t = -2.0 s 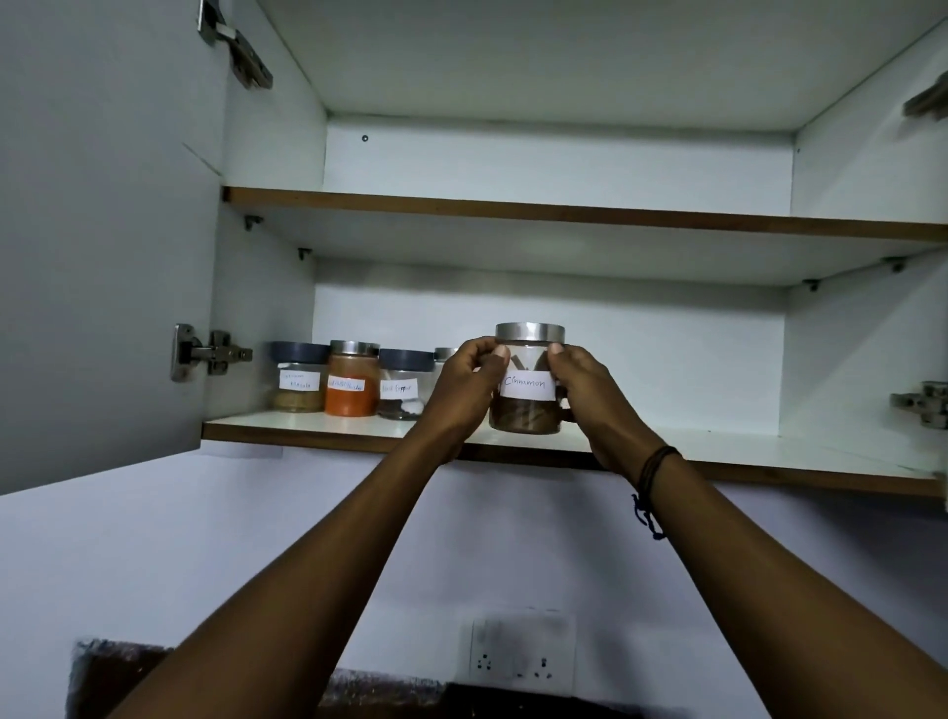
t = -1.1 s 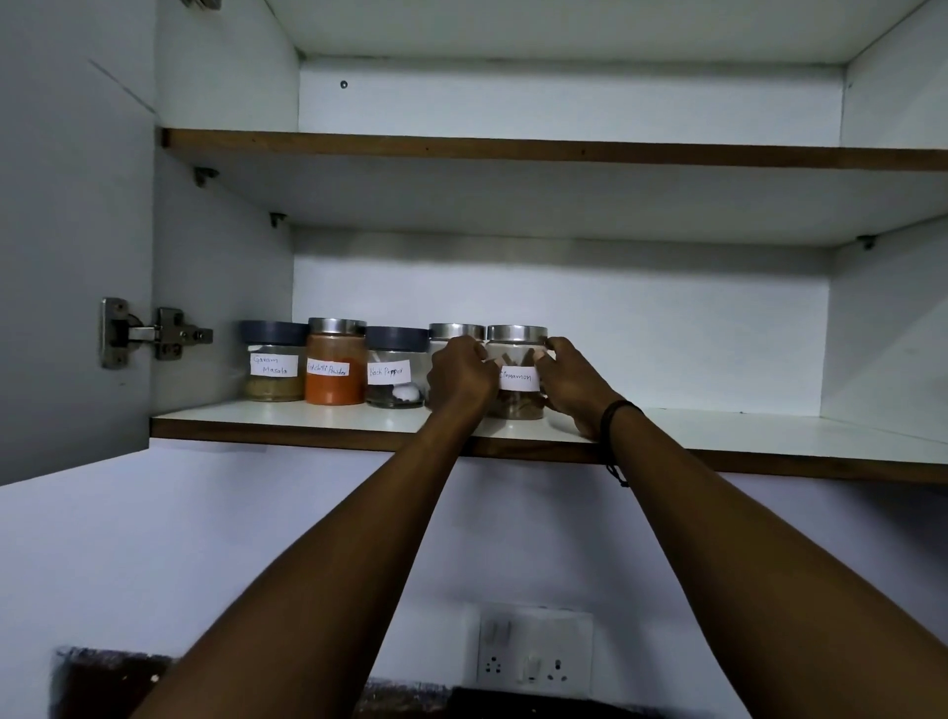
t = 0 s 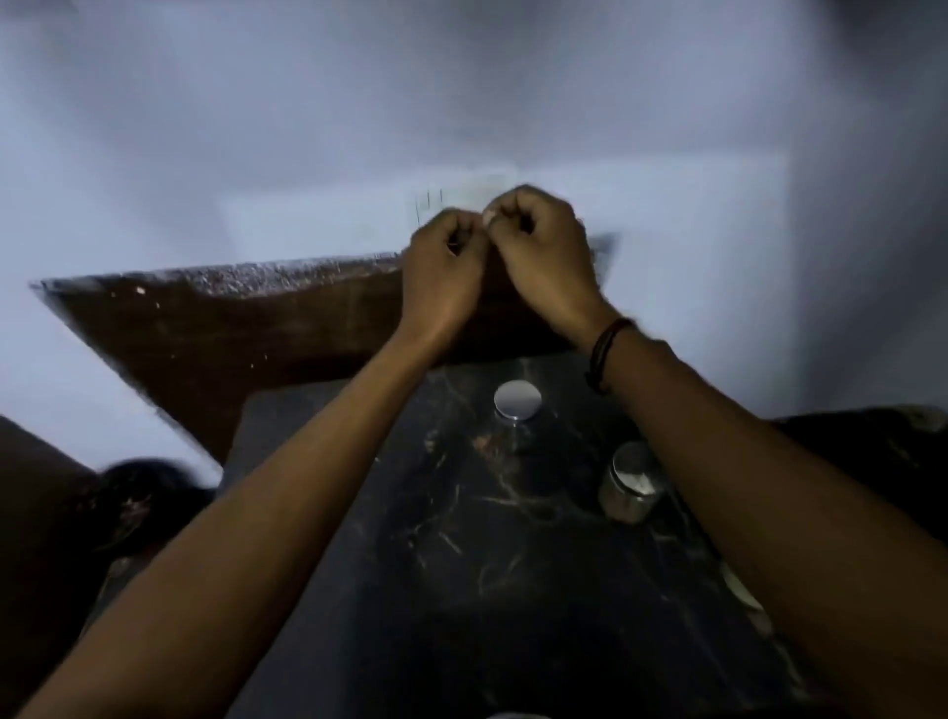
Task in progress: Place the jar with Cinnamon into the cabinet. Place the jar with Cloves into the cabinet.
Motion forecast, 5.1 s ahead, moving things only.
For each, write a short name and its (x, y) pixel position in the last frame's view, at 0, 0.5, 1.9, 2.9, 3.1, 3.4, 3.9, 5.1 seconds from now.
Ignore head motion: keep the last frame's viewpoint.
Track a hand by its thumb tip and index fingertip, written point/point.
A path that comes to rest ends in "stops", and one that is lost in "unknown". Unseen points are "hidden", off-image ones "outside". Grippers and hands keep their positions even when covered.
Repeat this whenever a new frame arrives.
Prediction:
steel-lidded glass jar labelled Cloves: (517, 415) (518, 413) (479, 382) (371, 59) outside hidden outside outside
left hand: (479, 236)/(494, 240) (507, 408)/(502, 398) (445, 366)/(453, 358) (328, 47)/(361, 46) outside outside outside outside
right hand: (496, 220)/(486, 230) (516, 427)/(535, 398) (503, 356)/(496, 348) (443, 58)/(424, 17) outside outside outside outside

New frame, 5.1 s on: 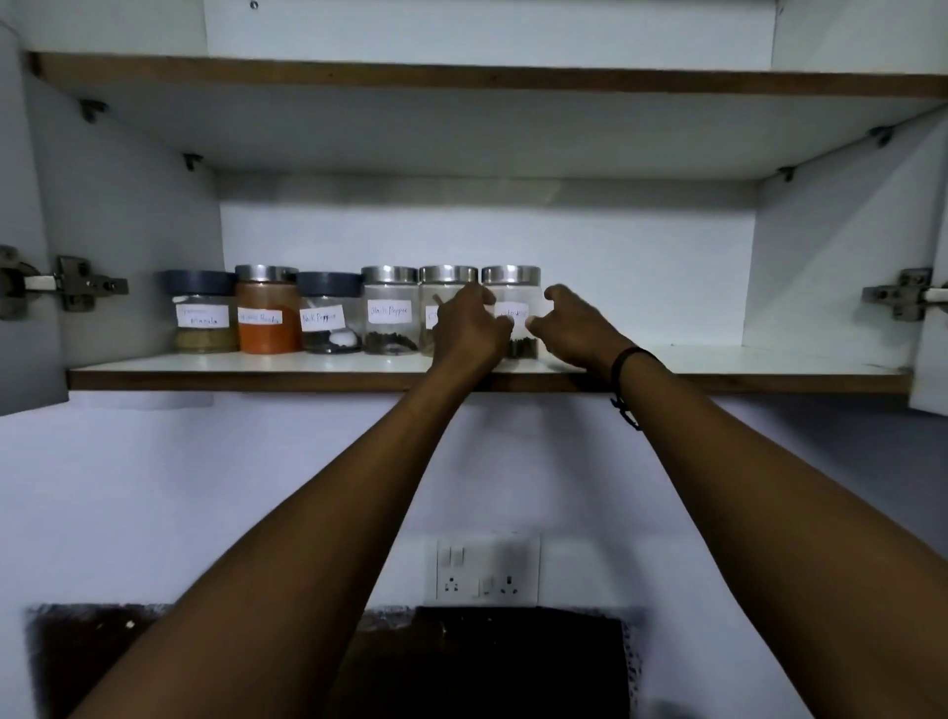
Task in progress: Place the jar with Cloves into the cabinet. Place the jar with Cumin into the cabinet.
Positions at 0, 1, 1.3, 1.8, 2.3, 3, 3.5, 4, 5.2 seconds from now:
steel-lidded glass jar labelled Cinnamon: outside outside outside outside outside outside outside (517, 646) (585, 319)
left hand: (507, 319)/(492, 306) outside outside outside outside outside outside (477, 583)/(505, 550) (571, 292)/(564, 295)
right hand: (527, 319)/(540, 303) outside outside outside outside outside outside (566, 579)/(531, 543) (606, 285)/(594, 283)

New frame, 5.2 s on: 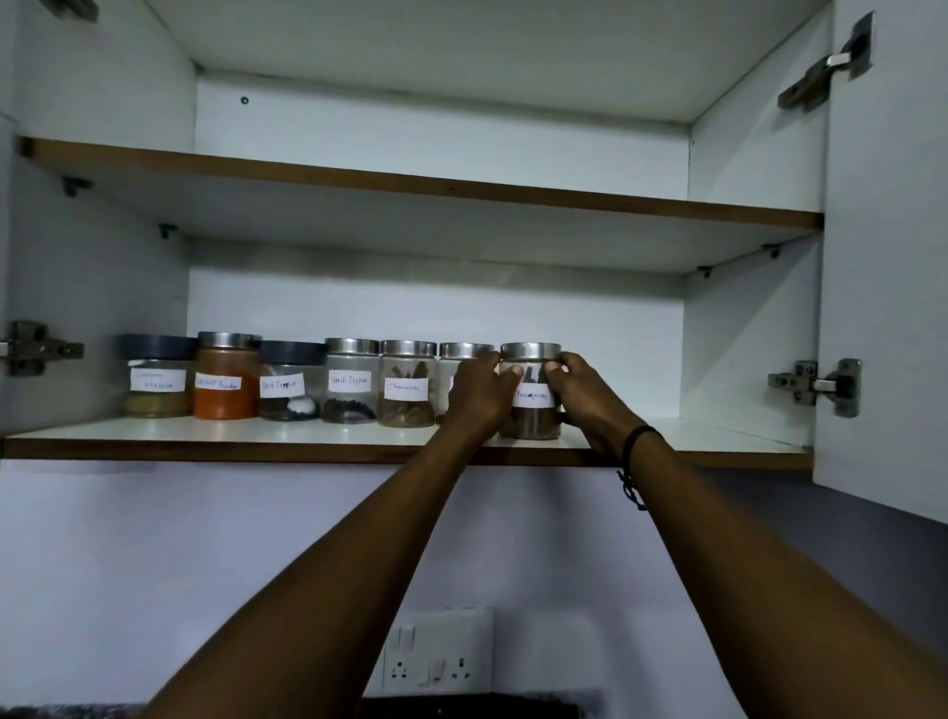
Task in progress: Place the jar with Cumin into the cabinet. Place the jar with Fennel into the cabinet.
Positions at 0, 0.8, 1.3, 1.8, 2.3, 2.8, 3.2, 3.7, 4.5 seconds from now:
left hand: (518, 366)/(513, 368) (508, 390)/(505, 382) (528, 411)/(529, 406) outside outside outside outside outside outside
right hand: (550, 360)/(540, 357) (540, 381)/(542, 375) (548, 408)/(542, 400) outside outside outside outside outside outside

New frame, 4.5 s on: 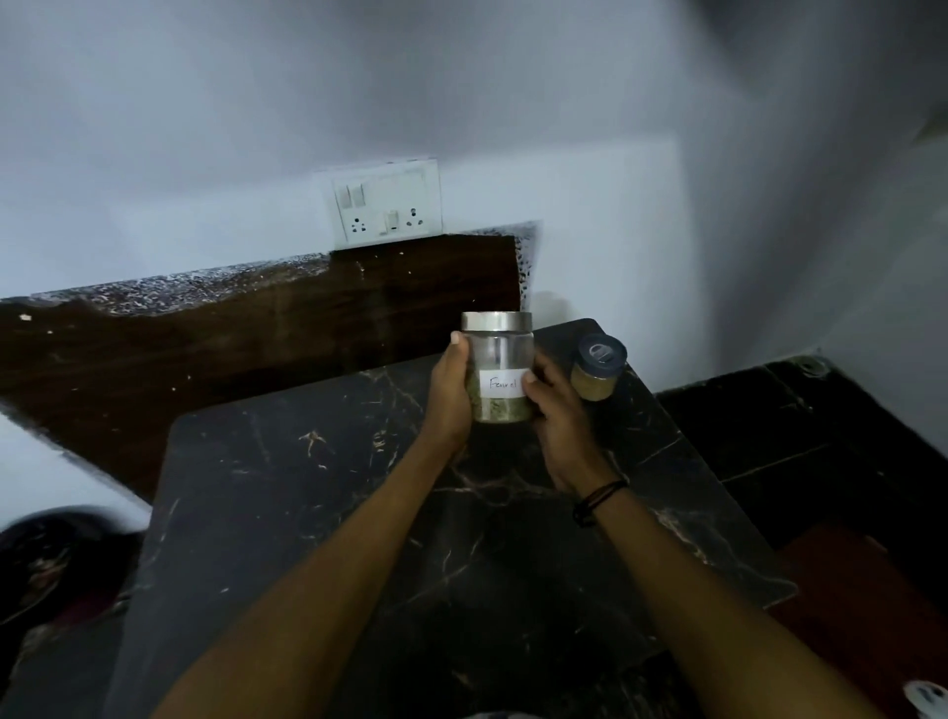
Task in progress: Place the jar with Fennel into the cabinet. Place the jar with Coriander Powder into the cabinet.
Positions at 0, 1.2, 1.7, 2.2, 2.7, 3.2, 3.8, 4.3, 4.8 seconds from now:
steel-lidded glass jar of green fennel: (499, 368) outside outside outside outside outside outside stops
left hand: (456, 339)/(489, 346) outside outside outside outside outside outside (597, 298)/(606, 290) (596, 361)/(590, 346)
right hand: (521, 374)/(513, 347) outside outside outside outside outside outside (611, 303)/(604, 293) (587, 380)/(614, 353)

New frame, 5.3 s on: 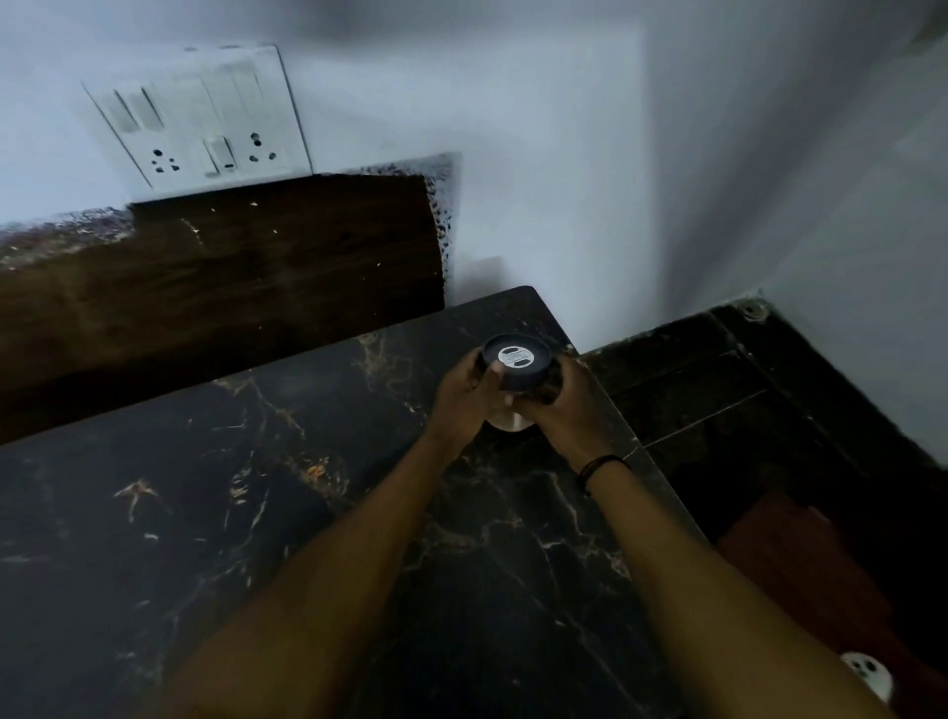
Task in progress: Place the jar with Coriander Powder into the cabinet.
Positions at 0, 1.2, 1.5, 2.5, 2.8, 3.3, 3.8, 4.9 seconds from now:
grey-lidded jar labelled Coriander Powder: (514, 381) (278, 484) (257, 537) hidden hidden hidden hidden hidden
left hand: (500, 361)/(504, 351) (266, 403)/(325, 387) (248, 447)/(313, 423) unknown
right hand: (505, 400)/(536, 360) (353, 463)/(376, 381) (313, 515)/(355, 420) unknown

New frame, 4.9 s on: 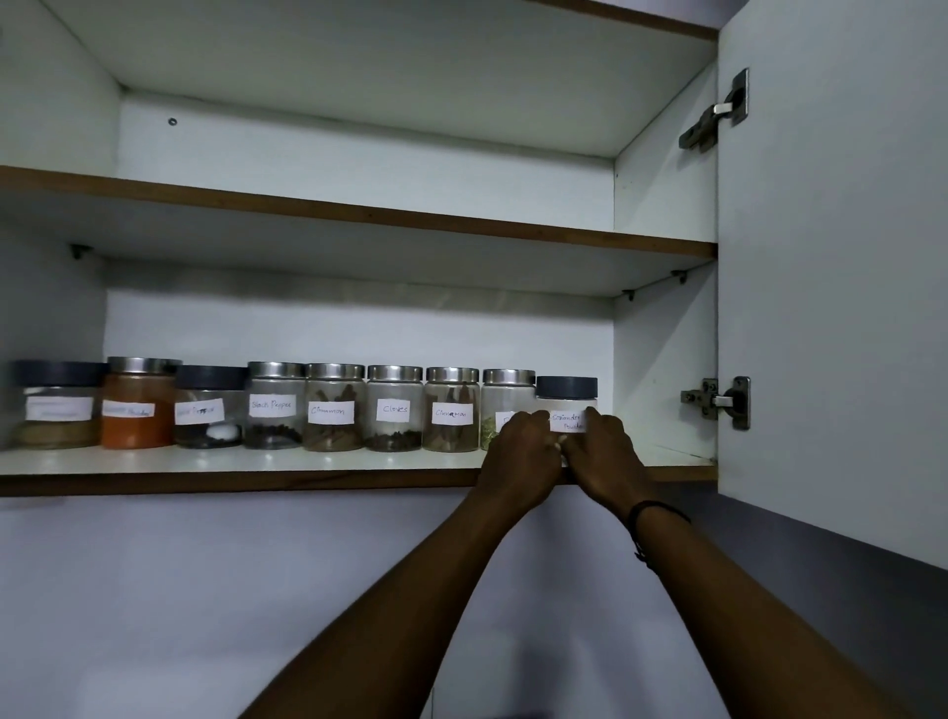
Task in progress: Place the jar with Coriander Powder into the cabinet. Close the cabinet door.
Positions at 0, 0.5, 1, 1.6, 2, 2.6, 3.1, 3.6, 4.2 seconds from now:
left hand: (546, 443)/(547, 442) (495, 481)/(508, 459) (369, 535)/(417, 501) outside unknown
right hand: (568, 438)/(578, 432) (510, 475)/(511, 457) (396, 523)/(390, 497) outside/(173, 443) unknown

